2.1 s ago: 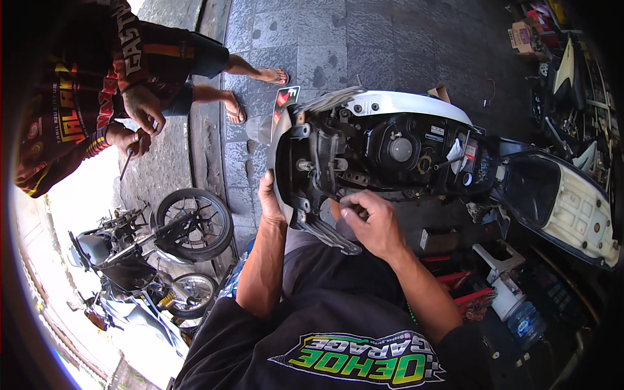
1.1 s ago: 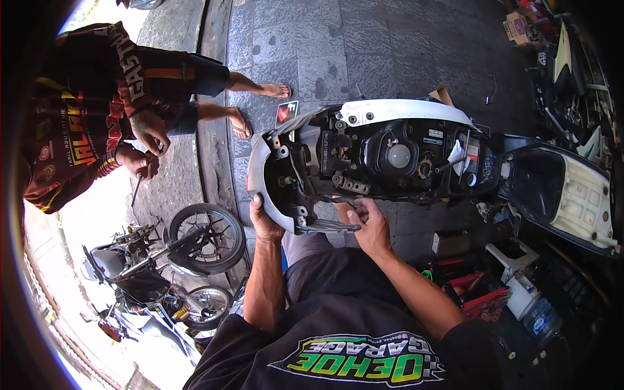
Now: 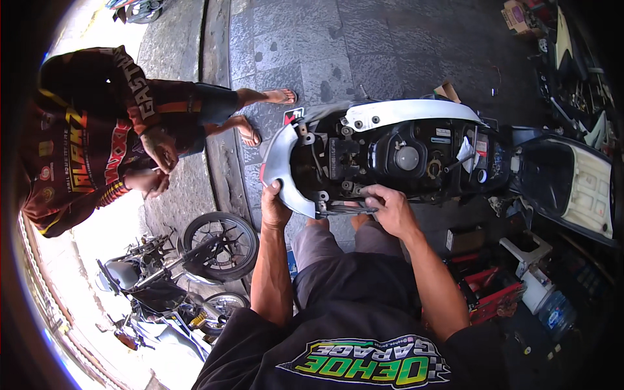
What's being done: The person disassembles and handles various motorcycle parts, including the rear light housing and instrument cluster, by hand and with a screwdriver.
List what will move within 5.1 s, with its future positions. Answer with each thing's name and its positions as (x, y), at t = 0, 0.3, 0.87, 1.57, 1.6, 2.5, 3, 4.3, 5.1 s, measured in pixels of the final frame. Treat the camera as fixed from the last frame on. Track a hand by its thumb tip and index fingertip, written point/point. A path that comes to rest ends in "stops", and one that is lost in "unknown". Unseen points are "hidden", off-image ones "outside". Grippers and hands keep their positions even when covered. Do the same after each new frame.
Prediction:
grey rear light housing with red lens: (285, 168) (297, 162) (301, 156) (296, 174) (295, 173) (305, 159) (310, 161) (314, 155) (316, 153)
left hand: (278, 182)/(285, 161) (287, 174)/(291, 154) (295, 167)/(296, 147) (297, 193)/(280, 176) (298, 191)/(281, 173) (308, 167)/(294, 148) (315, 171)/(296, 151) (297, 156)/(284, 145) (324, 146)/(301, 127)
right hand: (370, 198)/(366, 192) (381, 198)/(377, 190) (372, 129)/(375, 109) (367, 112)/(361, 100) (368, 112)/(361, 101) (378, 129)/(361, 104) (380, 124)/(360, 103) (389, 130)/(392, 113) (359, 128)/(352, 105)

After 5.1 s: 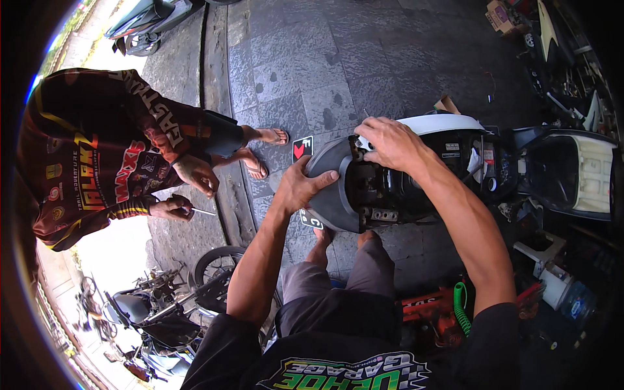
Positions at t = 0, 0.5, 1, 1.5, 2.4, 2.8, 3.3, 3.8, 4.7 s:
grey rear light housing with red lens: (330, 183) (329, 186) (335, 183) (332, 183) (318, 194) (317, 191) (320, 196) (322, 196) (316, 199)
left hand: (337, 175)/(311, 159) (341, 173)/(322, 162) (326, 171)/(306, 162) (339, 206)/(327, 193) (342, 221)/(329, 204) (335, 211)/(325, 193) (334, 212)/(326, 193) (332, 212)/(327, 198) (350, 215)/(343, 206)
right hand: (369, 154)/(360, 131) (375, 152)/(366, 133) (368, 148)/(369, 133) (395, 222)/(399, 215) (400, 231)/(396, 232) (405, 222)/(404, 221) (403, 213)/(401, 218) (416, 217)/(413, 219) (405, 244)/(405, 243)

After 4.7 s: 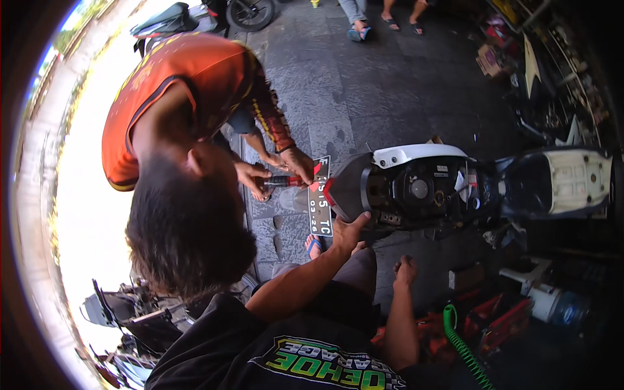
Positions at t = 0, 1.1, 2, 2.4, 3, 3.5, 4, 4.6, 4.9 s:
left hand: (367, 213)/(358, 210) (374, 254)/(362, 244) (324, 264)/(320, 258) (268, 270)/(267, 269) (316, 250)/(311, 248) (381, 250)/(374, 246) (505, 239)/(498, 237) (522, 200)/(520, 195) (525, 201)/(524, 196)
right hand: (403, 254)/(403, 254) (398, 297)/(396, 298) (402, 195)/(413, 172) (382, 190)/(381, 167) (393, 243)/(395, 233) (416, 340)/(413, 341) (478, 300)/(476, 297) (497, 325)/(497, 325) (513, 301)/(511, 300)

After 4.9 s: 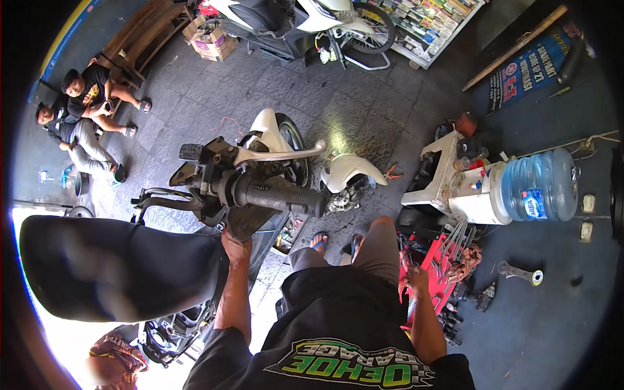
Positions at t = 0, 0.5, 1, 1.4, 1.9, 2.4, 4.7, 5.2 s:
left hand: (247, 224)/(244, 218) (227, 246)/(229, 249) (330, 227)/(326, 228) (323, 219)/(319, 221) (300, 228)/(298, 230) (319, 217)/(316, 216) unknown
right hand: (409, 270)/(405, 271) (408, 248)/(405, 250) (379, 205)/(378, 208) (382, 191)/(382, 189) (365, 189)/(366, 187) (360, 184)/(362, 184) (358, 200)/(356, 196) (361, 199)/(361, 193)

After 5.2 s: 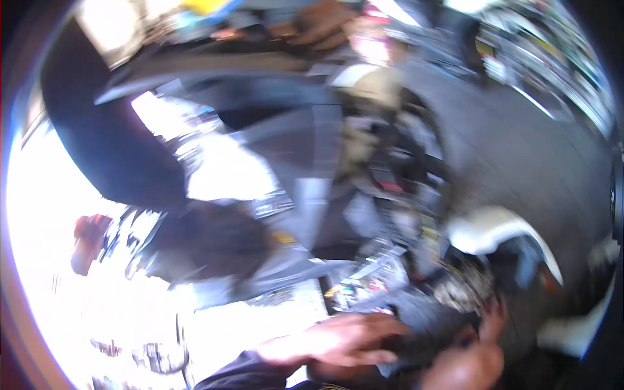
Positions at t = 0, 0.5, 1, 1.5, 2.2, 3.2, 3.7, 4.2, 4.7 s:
speedometer instrument cluster in black cover: (463, 288) (463, 288) (463, 288) (463, 288) (463, 288) (463, 288) (459, 297) (453, 302) (453, 303)
left hand: (390, 359)/(404, 330) (399, 365)/(425, 342) (406, 359)/(419, 344) (408, 355)/(412, 343) (380, 368)/(401, 341) (411, 299)/(414, 272) (419, 302)/(421, 282) (390, 271)/(397, 287) (401, 288)/(405, 297)
right hand: (493, 302)/(497, 292) (494, 273)/(495, 265) (484, 265)/(485, 257) (478, 263)/(477, 256) (495, 296)/(497, 290) (493, 310)/(493, 311) (480, 302)/(479, 302) (476, 305)/(475, 307) (477, 309)/(475, 310)

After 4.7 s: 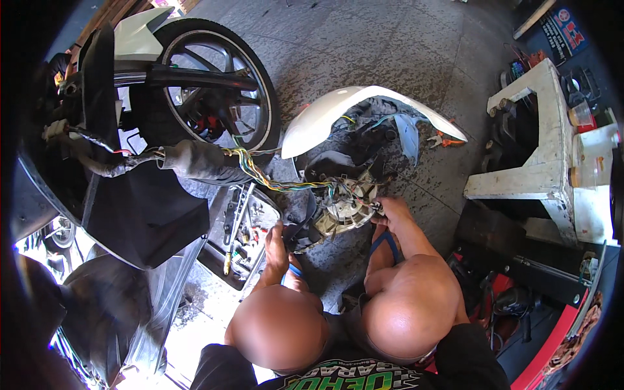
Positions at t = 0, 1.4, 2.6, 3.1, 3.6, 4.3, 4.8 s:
speedometer instrument cluster in black cover: (344, 207) (337, 198) (318, 236) (331, 257) (324, 259) (317, 270) (316, 272)
left hand: (278, 223)/(290, 227) (294, 218)/(289, 219) (253, 269)/(237, 239) (239, 267)/(239, 250) (225, 276)/(221, 242) (224, 281)/(210, 246) (226, 285)/(211, 253)
right hand: (375, 198)/(374, 200) (383, 203)/(373, 179) (370, 202)/(369, 184) (358, 219)/(361, 223) (351, 219)/(357, 223) (342, 231)/(354, 229) (341, 238)/(350, 230)

